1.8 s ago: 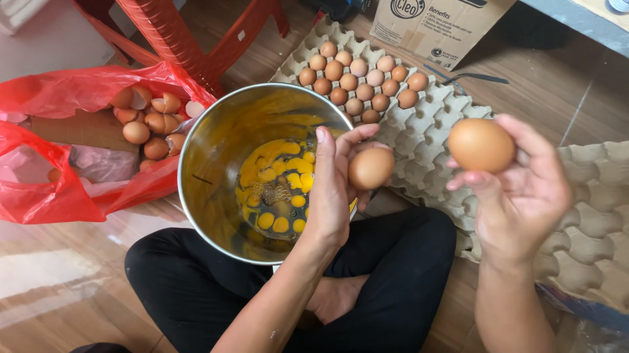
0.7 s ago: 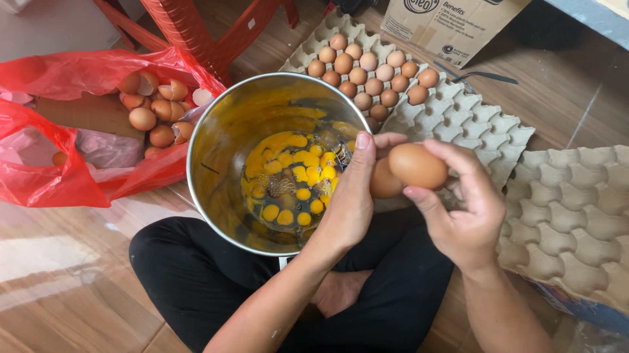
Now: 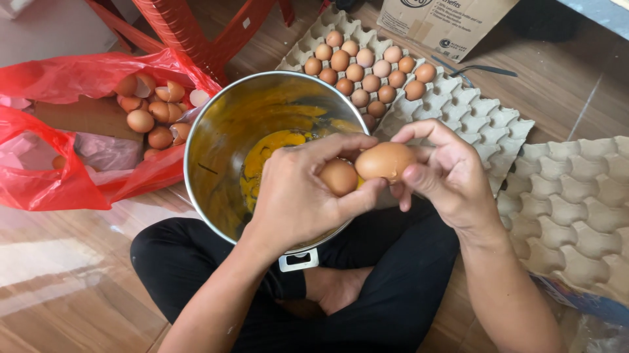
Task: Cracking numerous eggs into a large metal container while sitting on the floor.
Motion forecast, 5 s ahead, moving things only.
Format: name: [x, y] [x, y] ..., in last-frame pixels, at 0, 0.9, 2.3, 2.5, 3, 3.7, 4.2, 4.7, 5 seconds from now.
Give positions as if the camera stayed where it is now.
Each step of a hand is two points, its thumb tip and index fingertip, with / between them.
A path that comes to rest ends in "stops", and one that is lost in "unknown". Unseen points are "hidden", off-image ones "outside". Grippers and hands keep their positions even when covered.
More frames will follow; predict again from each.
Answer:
brown egg: [385, 163] [302, 163] [295, 176] [297, 176] [307, 171] [341, 167] [155, 81] hidden hidden
brown egg: [337, 177] [262, 183] [248, 193] [250, 193] [257, 185] [261, 225] [151, 311] [174, 264] [179, 258]
left hand: [380, 187]/[372, 147] [295, 179]/[283, 150] [280, 197]/[272, 163] [282, 196]/[274, 163] [295, 187]/[275, 165] [304, 224]/[282, 198] [189, 294]/[180, 283] [194, 248]/[189, 240] [198, 242]/[194, 236]
right hand: [410, 163]/[400, 139] [313, 181]/[314, 140] [324, 189]/[307, 159] [325, 189]/[309, 159] [329, 193]/[330, 152] [360, 192]/[353, 158] [160, 94]/[159, 87] [311, 135]/[308, 128] [318, 135]/[324, 133]

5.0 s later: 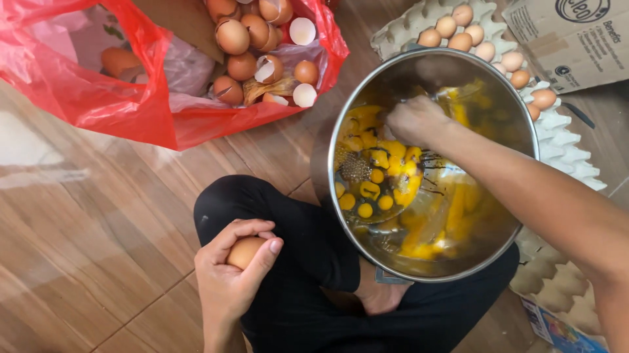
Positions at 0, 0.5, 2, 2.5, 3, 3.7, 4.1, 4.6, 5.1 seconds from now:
brown egg: [248, 253] [248, 253] [234, 273] hidden hidden [507, 329] [560, 293] [607, 231] [621, 234]
brown egg: [531, 112] [531, 112] [531, 112] [531, 112] [531, 127] [539, 133] [613, 176] outside outside
left hand: [276, 240]/[270, 227] [279, 241]/[271, 229] [267, 260]/[264, 248] unknown
right hand: [398, 131]/[404, 132] [398, 125]/[399, 123] outside [602, 118]/[592, 129] [525, 138]/[533, 114] [525, 136]/[547, 121] [628, 185]/[604, 163] outside outside

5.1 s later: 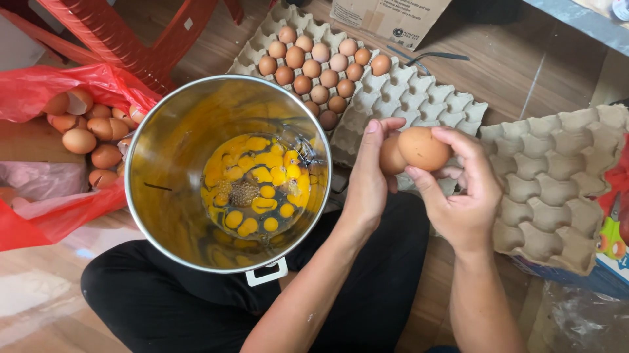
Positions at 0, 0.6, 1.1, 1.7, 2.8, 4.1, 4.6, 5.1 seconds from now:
brown egg: [392, 155] [363, 166] [296, 178] [220, 190] [161, 197] [167, 198] [153, 195] [124, 201]
brown egg: [425, 148] [429, 144] [342, 158] [240, 166] [179, 177] [181, 179] [171, 174] [152, 174]
left hand: [367, 127]/[401, 127] [400, 173]/[387, 126] [342, 181]/[324, 136] [257, 181]/[231, 150] [196, 187]/[172, 158] [200, 189]/[181, 157] [196, 185]/[168, 147] [172, 187]/[136, 148]
right hand: [413, 169]/[445, 135] [458, 149]/[428, 128] [362, 174]/[375, 129] [280, 177]/[294, 138] [255, 183]/[249, 143] [260, 182]/[256, 147] [258, 175]/[257, 136] [269, 166]/[276, 126]

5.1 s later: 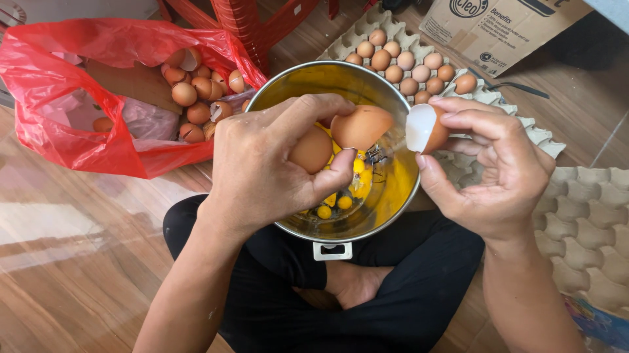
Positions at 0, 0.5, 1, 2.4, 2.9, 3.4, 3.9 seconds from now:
brown egg: [310, 149] [306, 137] [320, 136] [332, 82] [302, 121] [296, 171] [38, 154]
brown egg: [378, 128] [371, 117] [379, 118] [395, 60] [354, 100] [359, 158] [206, 71]
left hand: [348, 147]/[343, 104] [348, 132]/[345, 91] [357, 132]/[361, 95] [361, 81]/[384, 27] [346, 118]/[339, 76] [345, 175]/[326, 140] [104, 137]/[82, 111]
right hand: [421, 150]/[454, 114] [425, 151]/[460, 116] [411, 165]/[432, 141] [440, 170]/[470, 145] [412, 175]/[420, 140] [376, 179]/[377, 138] [221, 107]/[231, 64]

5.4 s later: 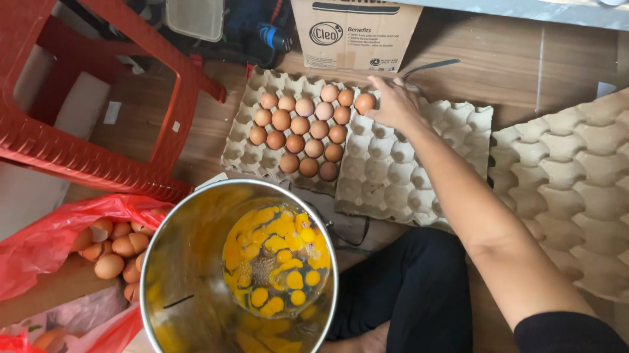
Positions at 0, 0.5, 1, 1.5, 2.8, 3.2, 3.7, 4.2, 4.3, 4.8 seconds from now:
brown egg: hidden hidden outside [396, 294] [378, 265] [379, 271] [401, 298] outside outside [484, 268]
brown egg: [365, 102] [372, 99] [445, 86] [499, 191] outside [448, 315] [495, 266] [447, 285] [450, 296] [489, 321]
right hand: [368, 117]/[371, 77] [367, 116]/[373, 94] [431, 105]/[451, 65] [521, 174]/[513, 155] [475, 300]/[494, 225] [470, 263]/[460, 205] [531, 223]/[490, 182] [456, 242]/[439, 251] [456, 253]/[438, 262] [496, 297]/[461, 290]

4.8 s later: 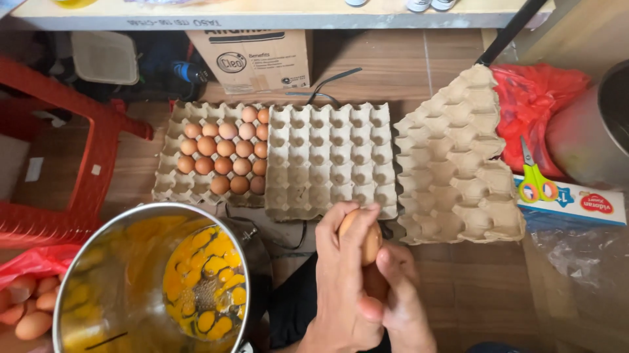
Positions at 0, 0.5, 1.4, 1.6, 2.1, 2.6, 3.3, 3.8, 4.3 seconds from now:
brown egg: [361, 236] [328, 226] [174, 306] [170, 305] [167, 304] [174, 302] [185, 304] [180, 307] [178, 308]
brown egg: [374, 282] [365, 252] [225, 292] [219, 293] [214, 294] [221, 289] [231, 288] [226, 290] [223, 289]
left hand: [364, 295]/[365, 206] [320, 284]/[298, 222] [165, 334]/[144, 300] [161, 334]/[142, 302] [160, 329]/[140, 300] [166, 326]/[147, 298] [174, 330]/[157, 301] [169, 330]/[152, 302] [167, 332]/[150, 305]
right hand: [393, 266]/[370, 267] [336, 245]/[335, 201] [203, 312]/[183, 274] [199, 311]/[178, 274] [194, 307]/[173, 272] [202, 301]/[181, 271] [212, 305]/[195, 273] [210, 302]/[189, 275] [207, 304]/[186, 277]

